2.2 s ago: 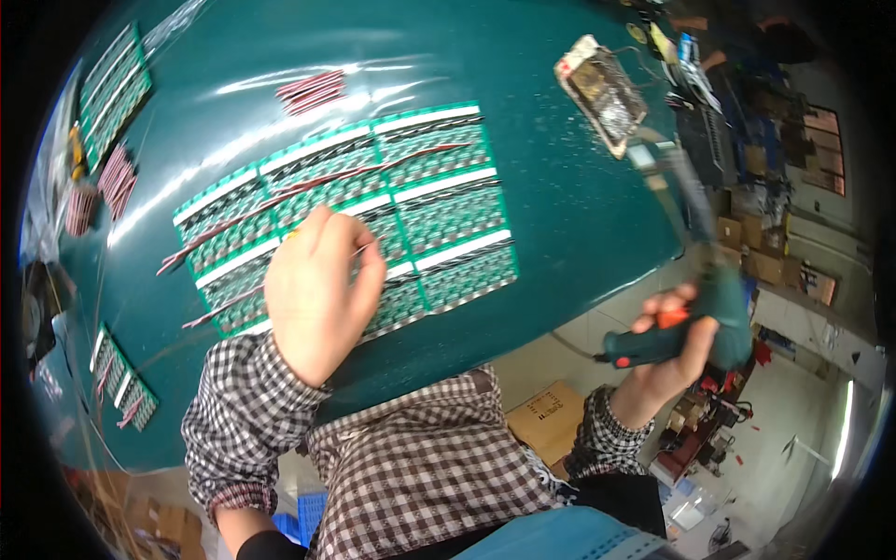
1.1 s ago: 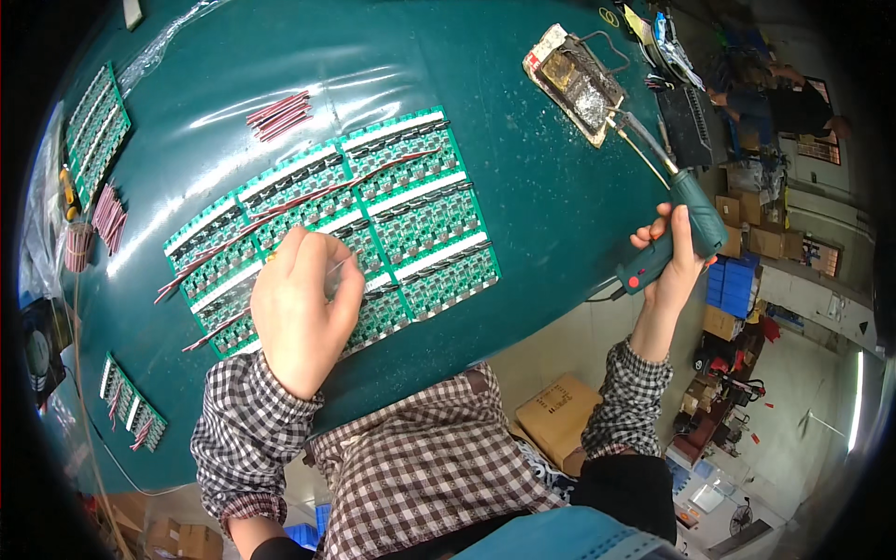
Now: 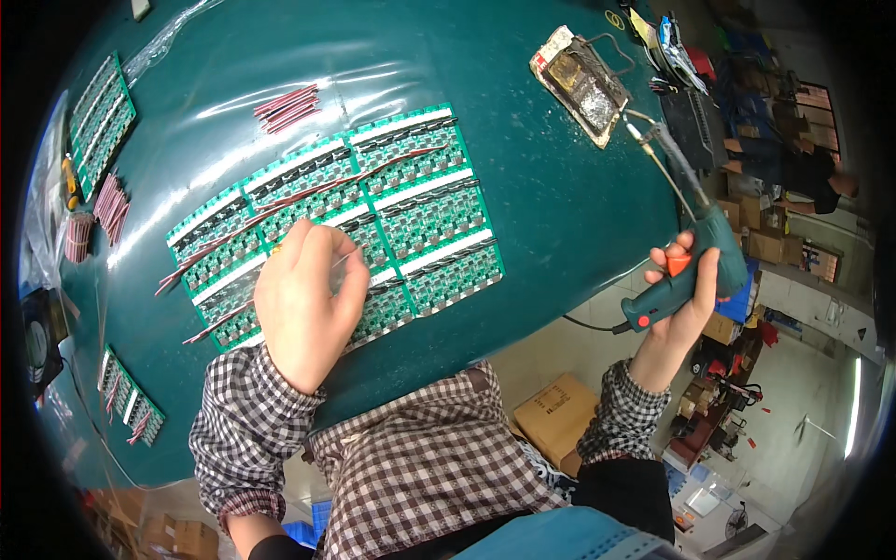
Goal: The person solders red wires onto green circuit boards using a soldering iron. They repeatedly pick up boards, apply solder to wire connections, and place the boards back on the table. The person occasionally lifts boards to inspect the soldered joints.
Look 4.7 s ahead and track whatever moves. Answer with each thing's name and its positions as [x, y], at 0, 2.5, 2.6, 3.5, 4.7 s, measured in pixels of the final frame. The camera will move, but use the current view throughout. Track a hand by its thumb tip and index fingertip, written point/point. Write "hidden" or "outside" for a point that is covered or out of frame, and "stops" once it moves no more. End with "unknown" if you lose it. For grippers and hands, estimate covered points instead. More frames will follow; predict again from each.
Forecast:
green soldering gun: [715, 249] [563, 303] [561, 304] [555, 306] [569, 314]
right hand: [716, 252]/[684, 236] [530, 346]/[529, 306] [526, 348]/[527, 307] [521, 347]/[521, 314] [533, 351]/[532, 322]

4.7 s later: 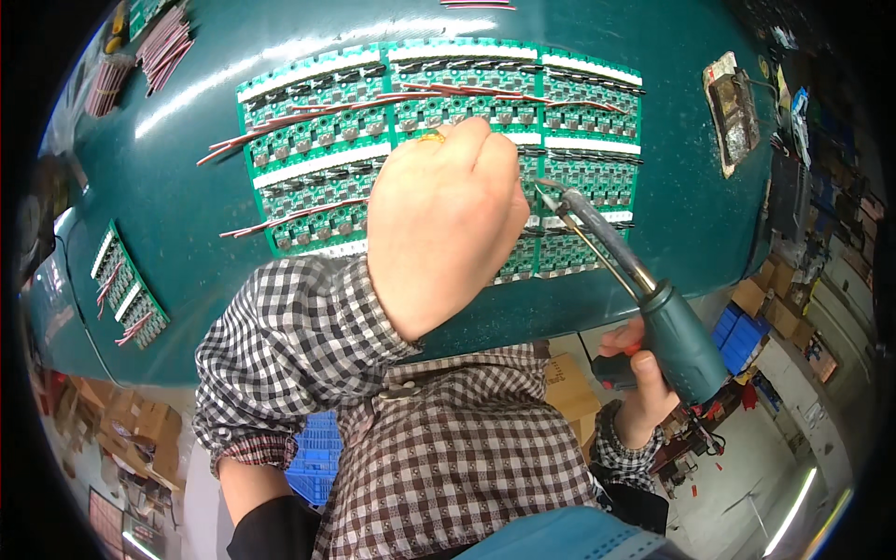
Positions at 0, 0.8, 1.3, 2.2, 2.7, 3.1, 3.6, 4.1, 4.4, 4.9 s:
green soldering gun: [676, 330] [753, 315] [685, 342] [653, 342] [652, 342] [658, 348] [675, 330] [676, 314] stops
right hand: [639, 355]/[634, 322] [745, 318]/[726, 295] [655, 365]/[642, 328] [589, 363]/[628, 311] [590, 363]/[629, 311] [617, 357]/[621, 321] [651, 351]/[634, 312] [658, 337]/[637, 299] [645, 344]/[636, 297] [644, 342]/[631, 303]

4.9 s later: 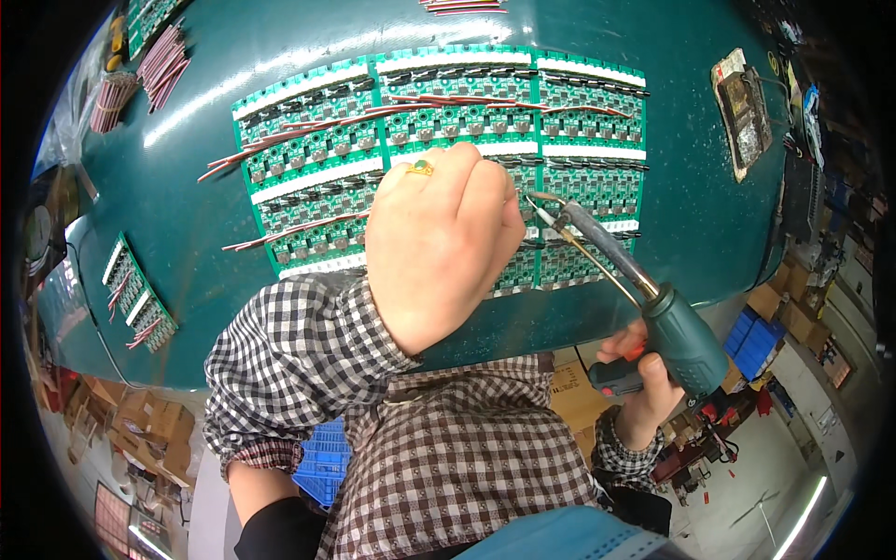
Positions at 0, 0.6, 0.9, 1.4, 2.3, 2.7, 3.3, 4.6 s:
green soldering gun: [680, 330] [679, 331] [677, 329] [679, 331] [721, 282] [723, 270] stops
thin red wire: hidden hidden hidden hidden [497, 202] [470, 212] hidden hidden
left hand: [491, 201]/[495, 193] [490, 201]/[498, 195] [491, 199]/[498, 193] [492, 200]/[498, 193] [486, 201]/[494, 197] [440, 252]/[499, 204] [426, 241]/[493, 199] [438, 236]/[502, 203]
right hand: [650, 358]/[638, 316] [641, 360]/[638, 311] [647, 356]/[635, 317] [643, 360]/[635, 318] [725, 298]/[688, 275] [729, 290]/[691, 265] stops

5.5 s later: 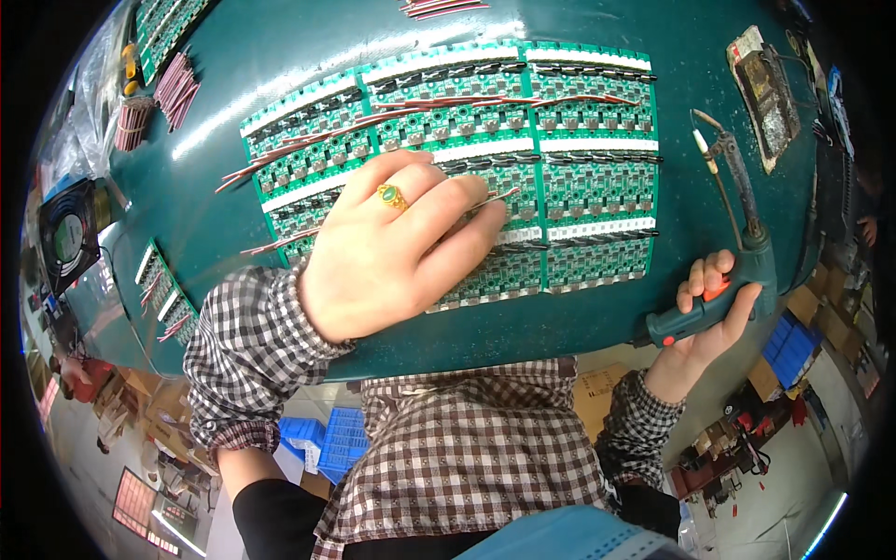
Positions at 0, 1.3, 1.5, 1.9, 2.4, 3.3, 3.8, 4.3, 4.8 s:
green circuit board panel: [459, 158] [459, 158] [459, 158] [459, 158] [459, 158] [466, 154] [479, 104] hidden outside
green circuit board panel: [599, 167] [599, 167] [599, 167] [599, 167] [643, 177] [656, 165] stops
left hand: [448, 241]/[492, 206] [468, 250]/[525, 203] [474, 247]/[536, 204] [471, 253]/[534, 210] [562, 292]/[617, 202] [472, 90]/[443, 26] outside unknown
right hand: [760, 288]/[722, 259] [762, 289]/[727, 263] [762, 287]/[726, 261] [764, 290]/[728, 264] [749, 292]/[716, 263] [765, 278]/[735, 250] [765, 268]/[739, 242] [767, 264]/[744, 238] [763, 260]/[747, 227]

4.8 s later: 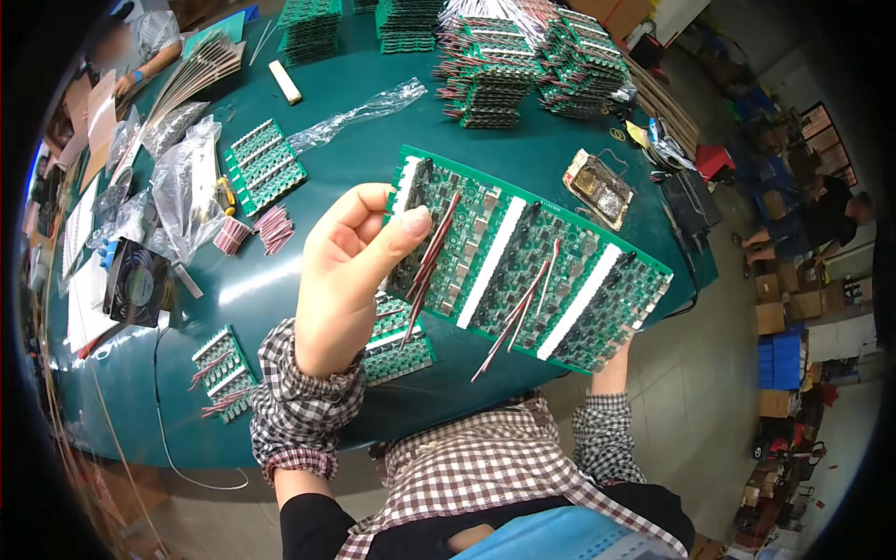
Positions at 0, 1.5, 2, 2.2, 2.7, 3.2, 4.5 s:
green soldering gun: hidden [605, 236] [619, 257] [629, 267] [639, 281] [641, 291] [640, 289]
green circuit board panel: [521, 263] [518, 260] [520, 264] [517, 265] [518, 269] [462, 309] [440, 302]
left hand: [418, 219]/[416, 200] [438, 227]/[431, 209] [445, 226]/[438, 208] [445, 227]/[438, 208] [447, 226]/[442, 212] [447, 248]/[448, 239] [474, 358]/[474, 315]
right hand: [633, 285]/[614, 275] [637, 290]/[614, 282] [639, 292]/[615, 288] [638, 291]/[615, 290] [643, 291]/[619, 289] [646, 294]/[620, 289] [655, 305]/[623, 297]

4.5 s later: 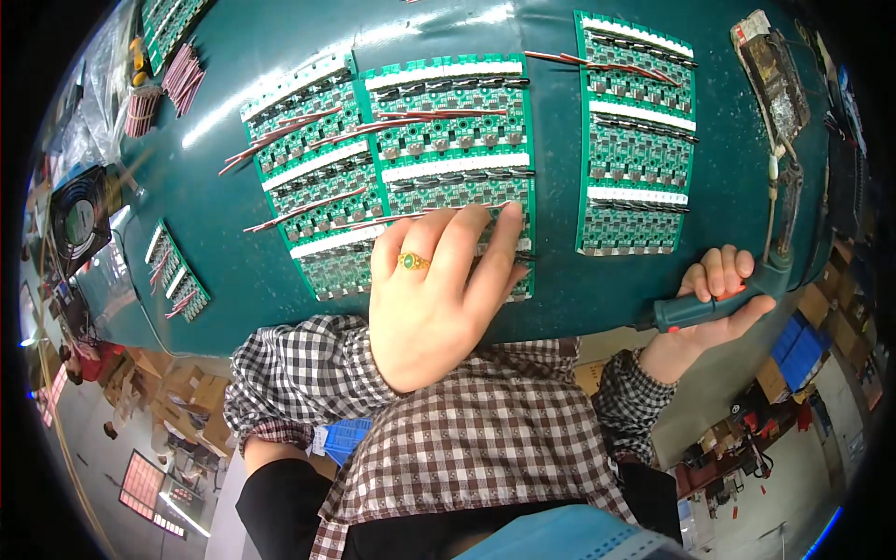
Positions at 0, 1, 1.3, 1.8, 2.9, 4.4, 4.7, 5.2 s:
left hand: [503, 273]/[519, 212] [500, 267]/[517, 208] [500, 284]/[522, 225] [501, 270]/[517, 214] [509, 261]/[528, 212] [500, 263]/[523, 214] [501, 263]/[526, 212] [501, 265]/[539, 214]

